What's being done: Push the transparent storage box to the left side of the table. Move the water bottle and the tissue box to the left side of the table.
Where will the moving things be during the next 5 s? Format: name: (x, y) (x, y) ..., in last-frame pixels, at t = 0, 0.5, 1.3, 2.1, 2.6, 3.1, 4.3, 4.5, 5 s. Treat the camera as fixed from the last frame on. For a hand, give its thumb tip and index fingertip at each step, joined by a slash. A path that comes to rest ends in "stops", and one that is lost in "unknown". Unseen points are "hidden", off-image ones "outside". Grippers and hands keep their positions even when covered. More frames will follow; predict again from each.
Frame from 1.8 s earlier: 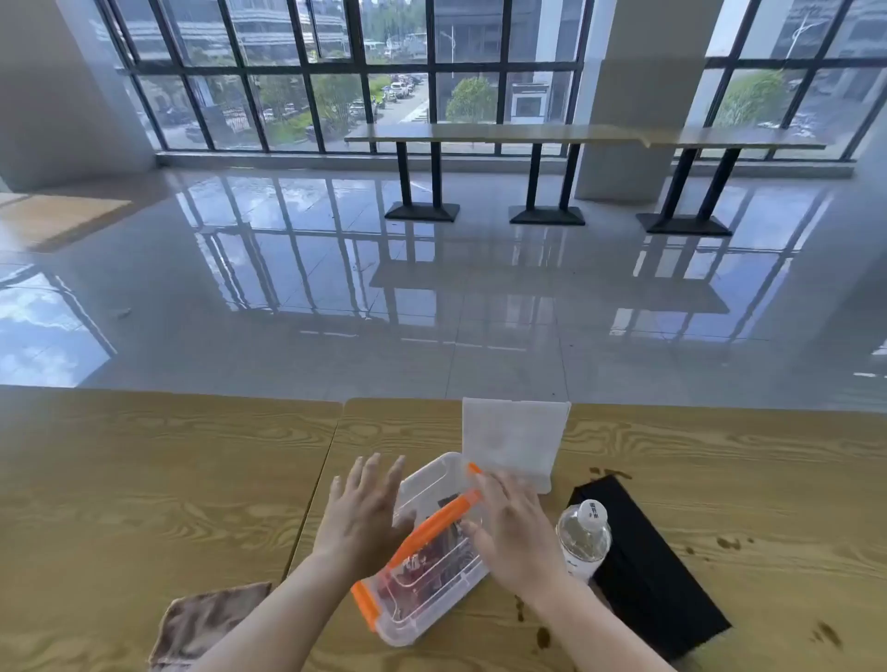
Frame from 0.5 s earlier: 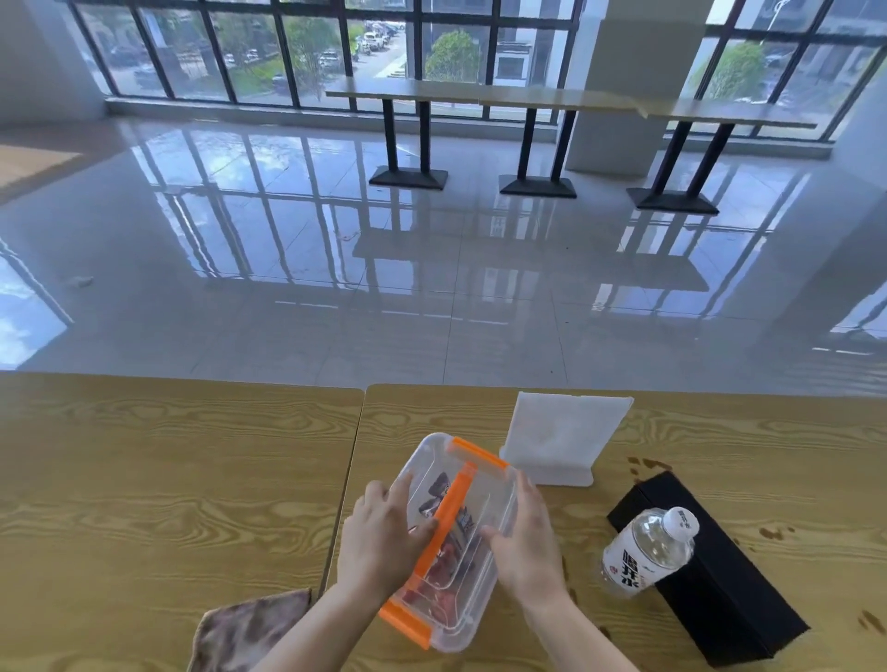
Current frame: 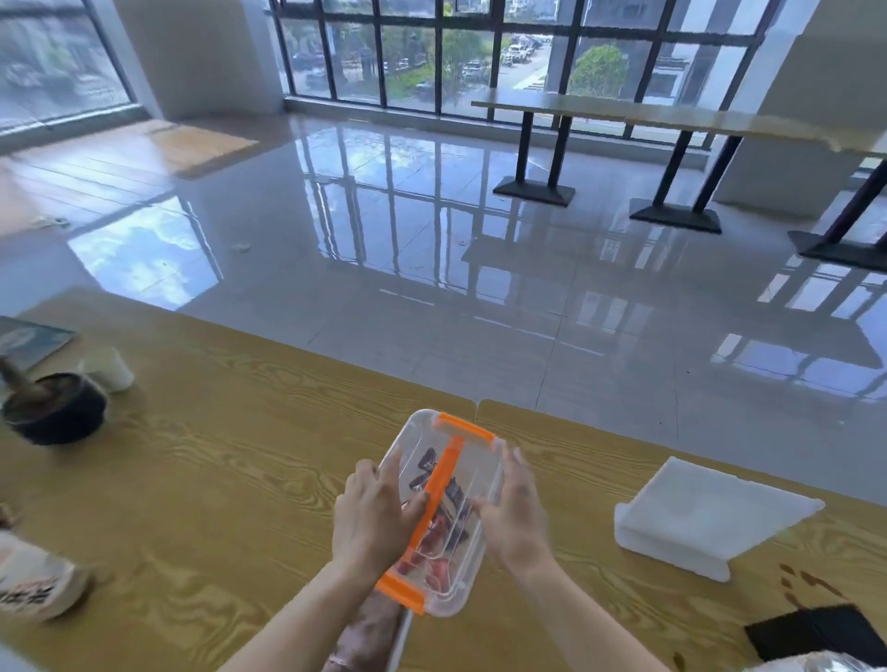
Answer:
transparent storage box with orange handle: (437, 513) (344, 472) (302, 472) (279, 454) stops
white plastic sign stand: (710, 515) (710, 515) (710, 515) (710, 515) (710, 515) (710, 515) (643, 503) (587, 488) (437, 457)
clear water bottle with white cap: (818, 664) (818, 664) (818, 664) (818, 664) (818, 664) outside (758, 664) (706, 625) (549, 526)
left hand: (427, 482)/(396, 438) (324, 437)/(294, 408) (273, 428)/(248, 410) (378, 453)/(365, 408) (540, 491)/(533, 435) (701, 516)/(710, 459) (611, 461)/(622, 467) (549, 452)/(560, 457) (395, 434)/(406, 434)
right hand: (476, 500)/(500, 435) (369, 445)/(391, 392) (319, 443)/(338, 391) (402, 459)/(425, 414) (593, 520)/(617, 477) (808, 625)/(826, 589) (808, 632)/(798, 589) (749, 592)/(740, 562) (560, 490)/(558, 472)

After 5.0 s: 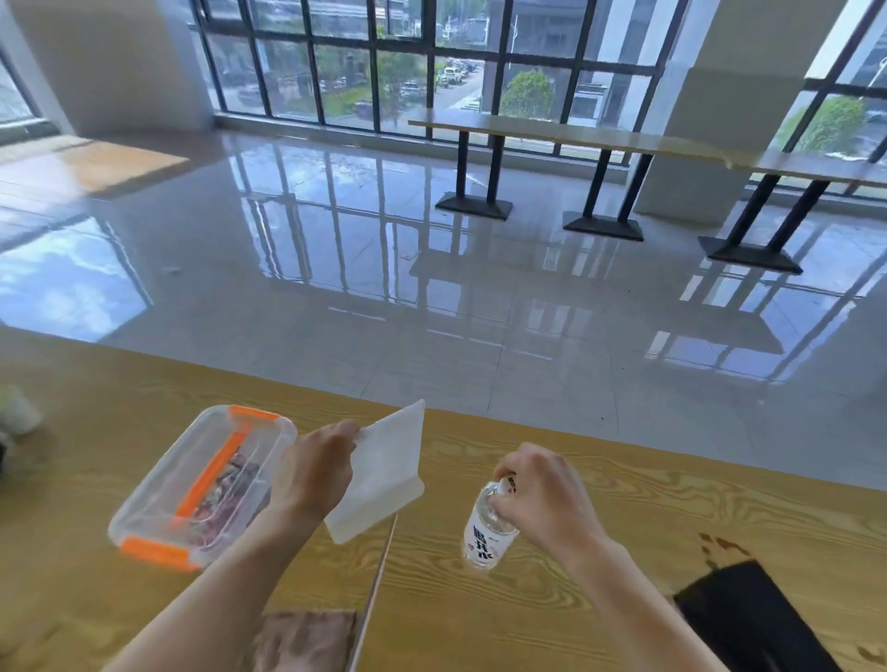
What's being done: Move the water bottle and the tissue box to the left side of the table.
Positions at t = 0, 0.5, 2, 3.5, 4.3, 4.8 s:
white plastic sign stand: (381, 471) (358, 429) (350, 402) (336, 402) stops
clear water bottle with white cap: (491, 525) (404, 482) (372, 436) stops
black tissue box: (755, 621) (755, 621) (755, 621) (755, 621) outside (715, 630)
left hand: (336, 451)/(347, 450) (300, 411)/(316, 409) (317, 391)/(319, 363) (758, 612)/(786, 560) (755, 637)/(814, 617) (692, 602)/(743, 564)
right hand: (496, 488)/(495, 472) (401, 439)/(393, 429) (359, 390)/(363, 369) (819, 671)/(862, 623) outside/(850, 648) (750, 668)/(774, 587)

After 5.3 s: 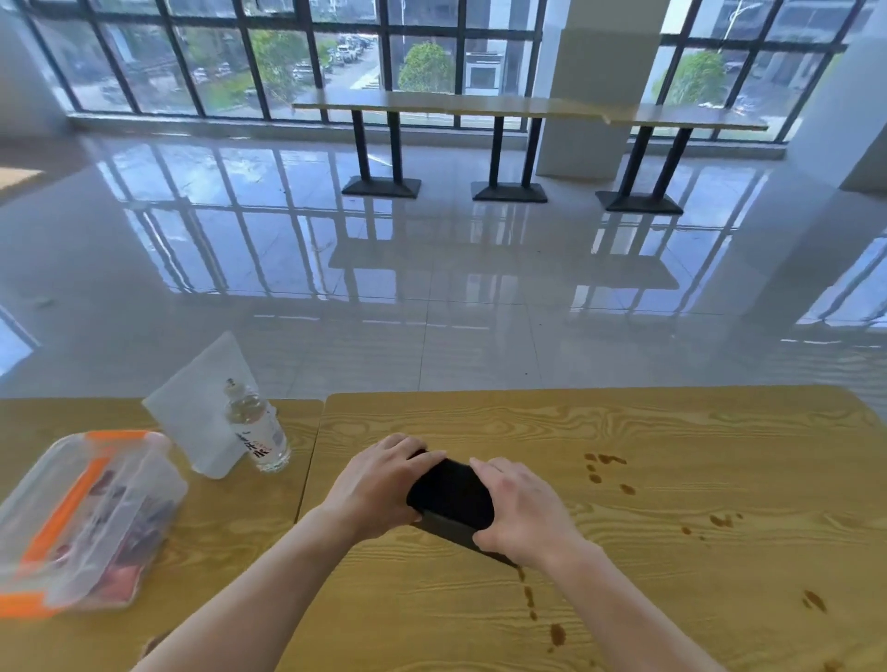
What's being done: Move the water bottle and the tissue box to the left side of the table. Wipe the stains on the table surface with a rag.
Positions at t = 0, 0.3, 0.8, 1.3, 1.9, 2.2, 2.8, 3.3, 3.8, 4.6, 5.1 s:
black tissue box: (453, 504) (348, 506) (254, 504) (249, 509) (252, 510) (244, 508) (251, 506) stops
brown rag: outside outside outside outside outside outside outside outside (332, 630) outside (558, 668)
left hand: (424, 506)/(446, 447) (313, 524)/(328, 455) (222, 534)/(214, 470) (219, 533)/(201, 475) (219, 532)/(202, 480) (213, 534)/(195, 486) outside/(148, 639) outside (295, 619)/(294, 598) (461, 611)/(453, 556) (459, 614)/(443, 557)
right hand: (474, 528)/(473, 450) (370, 524)/(359, 451) (278, 505)/(251, 470) (268, 505)/(235, 462) (264, 511)/(240, 463) (248, 505)/(233, 462) (211, 639)/(203, 594) (222, 634)/(227, 625) (337, 604)/(334, 604) outside/(529, 620) outside/(551, 622)

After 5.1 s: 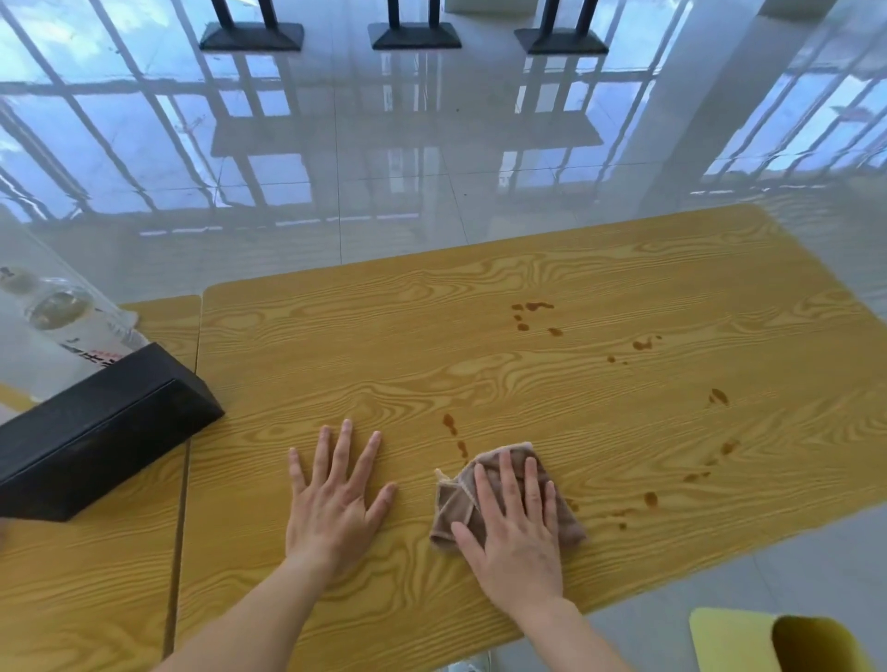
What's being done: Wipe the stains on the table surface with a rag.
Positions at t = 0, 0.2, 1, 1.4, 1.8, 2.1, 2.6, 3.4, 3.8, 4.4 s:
brown rag: (499, 502) (484, 535) (486, 502) (572, 512) (618, 513) (661, 477) (663, 485) (740, 427) (724, 442) (705, 400)
left hand: (391, 481)/(368, 432) (391, 482)/(368, 432) (392, 481)/(371, 429) (491, 520)/(498, 470) (562, 496)/(551, 448) (590, 457)/(579, 418) (604, 453)/(591, 408) (606, 454)/(592, 410) (603, 428)/(577, 392) (600, 407)/(564, 365)
right hand: (458, 523)/(485, 467) (449, 574)/(457, 506) (434, 527)/(456, 471) (538, 538)/(550, 488) (595, 539)/(601, 488) (632, 478)/(656, 438) (651, 499)/(661, 452) (719, 418)/(742, 393) (706, 446)/(720, 407) (682, 387)/(707, 362)

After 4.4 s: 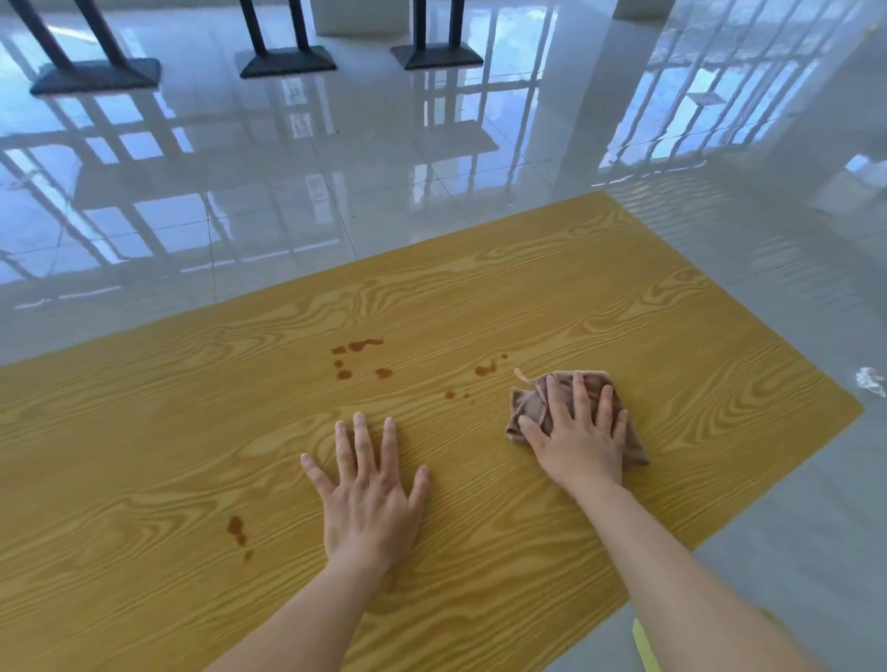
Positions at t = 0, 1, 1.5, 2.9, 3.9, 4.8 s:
brown rag: (572, 414) (469, 421) (504, 384) (424, 348) (402, 329) (360, 356)
left hand: (425, 464)/(384, 417) (410, 463)/(385, 421) (411, 463)/(381, 424) (375, 439)/(328, 407) (375, 441)/(329, 410) (372, 439)/(320, 407)
right hand: (526, 415)/(554, 377) (433, 454)/(429, 403) (469, 407)/(466, 363) (389, 371)/(387, 332) (376, 351)/(367, 318) (327, 386)/(314, 353)

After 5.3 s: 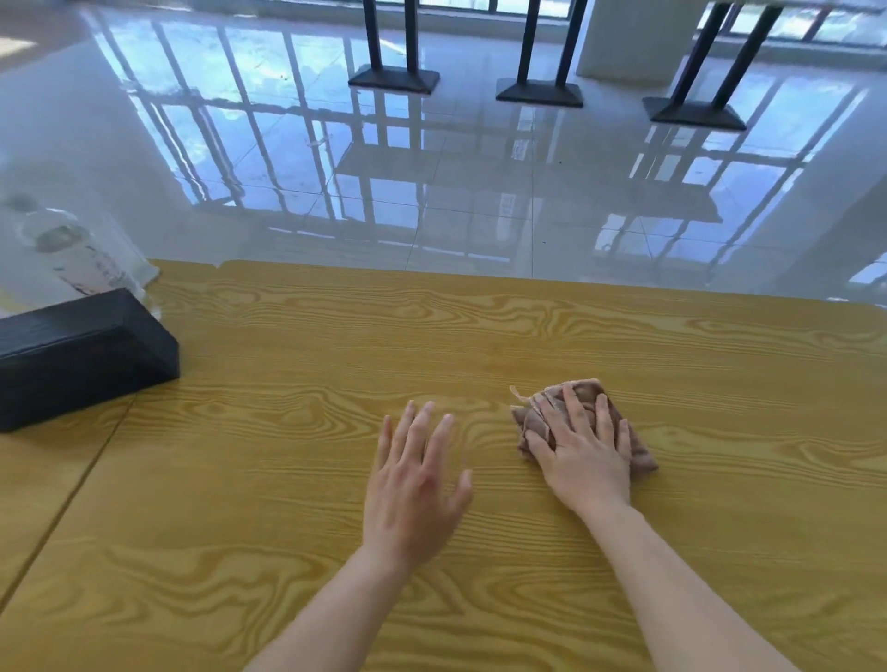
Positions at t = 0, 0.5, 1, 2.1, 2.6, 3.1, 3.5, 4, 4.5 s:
brown rag: (579, 428) (479, 455) (442, 422) (428, 387) (293, 492) (406, 469) (224, 473) (182, 477) (64, 505)
left hand: (466, 471)/(447, 419) (313, 490)/(284, 439) (314, 490)/(285, 440) (202, 498)/(192, 449) (188, 499)/(183, 459) (187, 495)/(179, 447) (73, 506)/(108, 463) (170, 515)/(166, 456) (33, 554)/(49, 513)
right hand: (534, 432)/(544, 393) (436, 480)/(434, 431) (399, 437)/(406, 395) (389, 404)/(392, 368) (248, 553)/(237, 497) (352, 480)/(390, 435) (158, 502)/(201, 449) (218, 492)/(209, 451) (91, 521)/(86, 477)

